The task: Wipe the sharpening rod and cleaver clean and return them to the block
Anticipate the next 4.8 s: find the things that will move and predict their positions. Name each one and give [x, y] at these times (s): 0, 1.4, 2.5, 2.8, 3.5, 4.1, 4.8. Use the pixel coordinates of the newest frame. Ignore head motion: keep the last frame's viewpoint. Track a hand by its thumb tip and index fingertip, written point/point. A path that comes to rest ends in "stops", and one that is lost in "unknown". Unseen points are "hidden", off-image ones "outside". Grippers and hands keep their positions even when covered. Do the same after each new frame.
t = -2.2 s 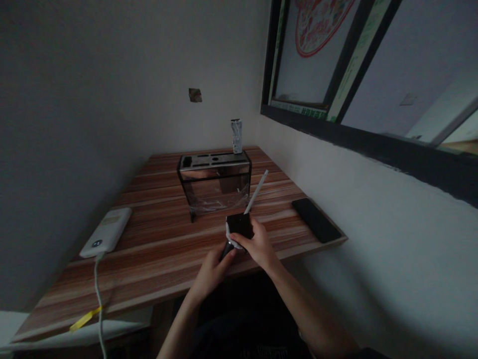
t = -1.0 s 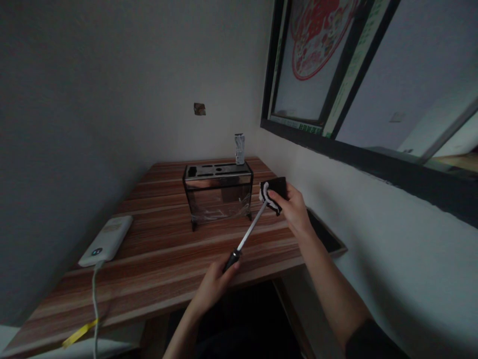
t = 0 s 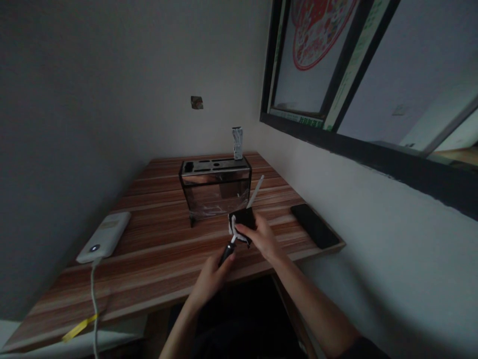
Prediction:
sharpening rod with black handle: [240, 225] [248, 229] [250, 229] [241, 228] [244, 217] [246, 219] [243, 226]
black and white cloth: [242, 223] [267, 204] [274, 197] [248, 216] [238, 233] [240, 234] [248, 218]
right hand: [235, 226]/[237, 218] [261, 202]/[263, 195] [271, 193]/[271, 191] [243, 216]/[244, 210] [230, 239]/[235, 223] [232, 239]/[237, 226] [243, 220]/[246, 211]

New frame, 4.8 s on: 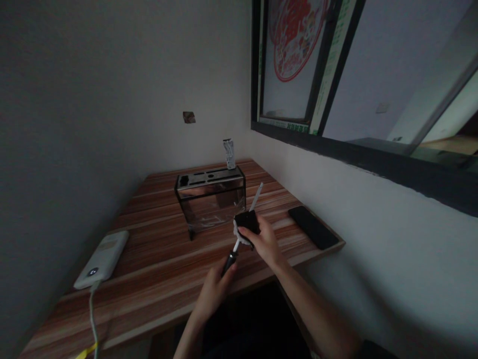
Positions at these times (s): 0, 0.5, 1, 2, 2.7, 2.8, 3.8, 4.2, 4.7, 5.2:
sharpening rod with black handle: [241, 234] [250, 239] [251, 239] [245, 226] [249, 240] [251, 239] [258, 242] [250, 240] [244, 239] [202, 218]
black and white cloth: [246, 226] [273, 197] [273, 203] [240, 241] [266, 208] [270, 207] [299, 199] [273, 215] [255, 238] [259, 243]
left hand: [237, 264]/[239, 265] [240, 270]/[242, 270] [240, 270]/[242, 266] [237, 265]/[241, 257] [240, 269]/[242, 267] [240, 270]/[243, 270] [243, 274]/[246, 273] [237, 274]/[235, 266] [237, 272]/[234, 265] [192, 253]/[187, 251]
right hand: [240, 228]/[242, 219] [269, 196]/[270, 191] [271, 199]/[270, 197] [233, 246]/[235, 232] [261, 209]/[261, 204] [267, 205]/[267, 199] [299, 189]/[297, 187] [277, 210]/[275, 206] [267, 218]/[254, 224] [268, 219]/[258, 228]

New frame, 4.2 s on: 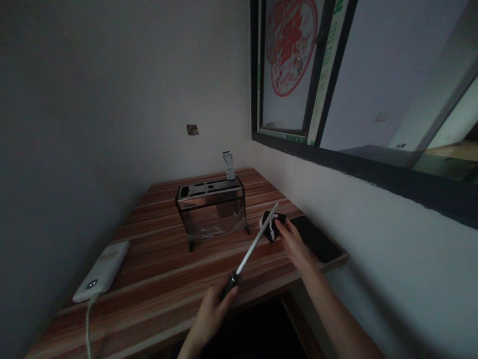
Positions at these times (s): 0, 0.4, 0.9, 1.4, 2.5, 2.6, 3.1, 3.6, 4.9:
sharpening rod with black handle: [249, 252] [244, 251] [201, 229] [151, 160] [195, 141] [196, 143] [195, 145] [203, 157] [212, 188]
black and white cloth: [273, 225] [254, 250] [259, 255] stops
left hand: [235, 288]/[234, 280] [235, 286]/[233, 279] [190, 265]/[185, 264] [100, 181]/[104, 176] [184, 113]/[172, 107] [184, 116]/[174, 108] [179, 121]/[174, 112] [192, 137]/[191, 133] [206, 182]/[205, 178]
right hand: [276, 221]/[275, 216] [266, 229]/[254, 235] [267, 230]/[258, 239] [259, 209]/[257, 209] [244, 221]/[247, 215] stops

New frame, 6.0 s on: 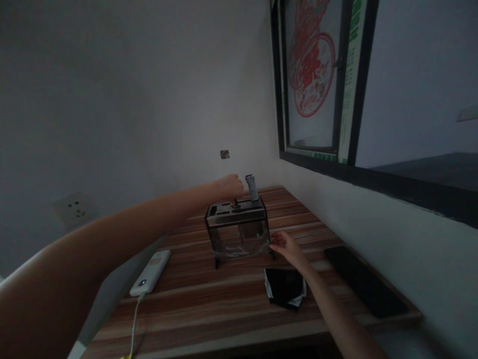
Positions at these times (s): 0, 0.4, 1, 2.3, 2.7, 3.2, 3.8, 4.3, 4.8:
cleaver with pale patterned handle: [253, 209] [253, 209] [253, 209] [250, 210] [253, 213] [253, 209] [251, 174] [266, 140] [323, 192]
left hand: [233, 204]/[235, 199] [240, 207]/[245, 201] [269, 219]/[273, 215] [259, 261]/[265, 263] [259, 261]/[264, 262] [259, 261]/[264, 263] [261, 264]/[266, 265] [262, 266]/[268, 267] [263, 268]/[269, 267]
right hand: [270, 246]/[273, 239] [270, 245]/[273, 238] [270, 242]/[273, 236] [249, 200]/[247, 204] [249, 198]/[254, 199] [251, 196]/[255, 197] [251, 159]/[256, 162] [283, 131]/[284, 129] [297, 233]/[304, 241]

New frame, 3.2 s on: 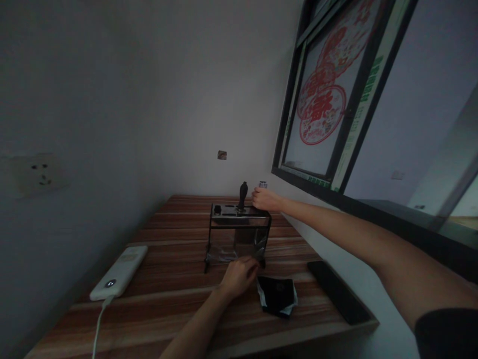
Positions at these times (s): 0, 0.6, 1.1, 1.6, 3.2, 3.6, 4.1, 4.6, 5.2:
black and white cloth: [277, 295] [277, 295] [277, 295] [277, 295] [241, 302] [201, 295] [250, 328] [248, 326] [233, 258]
cleaver with pale patterned handle: [252, 215] [261, 182] [284, 155] [338, 212] [289, 304] [255, 308] [248, 298] [242, 293] [248, 311]
left hand: [255, 269]/[259, 270] [256, 272]/[260, 273] [258, 273]/[262, 275] [258, 276]/[263, 275] [234, 325]/[254, 303] [205, 314]/[206, 297] outside/[274, 339] outside/[271, 335] [241, 280]/[250, 257]
right hand: [255, 203]/[257, 204] [266, 168]/[269, 172] [304, 152]/[305, 150] [317, 244]/[318, 252] [299, 340]/outside [270, 340]/outside [270, 358]/outside outside [255, 352]/outside

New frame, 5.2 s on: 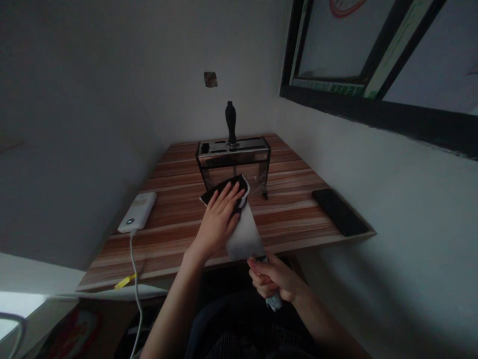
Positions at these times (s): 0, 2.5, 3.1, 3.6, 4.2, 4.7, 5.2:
black and white cloth: [226, 194] [219, 225] [218, 231] [230, 227] [241, 237] [247, 241] [219, 203]
cleaver with pale patterned handle: [245, 234] [246, 228] [241, 222] [239, 216] [239, 214] [239, 215] [241, 232]
left hand: [236, 212]/[245, 192] [226, 225]/[224, 220] [230, 230]/[225, 224] [235, 245]/[237, 221] [249, 255]/[265, 236] [250, 265]/[271, 239] [232, 224]/[240, 200]
right hand: [248, 262]/[258, 272] [260, 249]/[256, 247] [263, 247]/[259, 258] [256, 256]/[257, 256] [255, 256]/[257, 253] [257, 261]/[258, 256] [258, 268]/[261, 269]

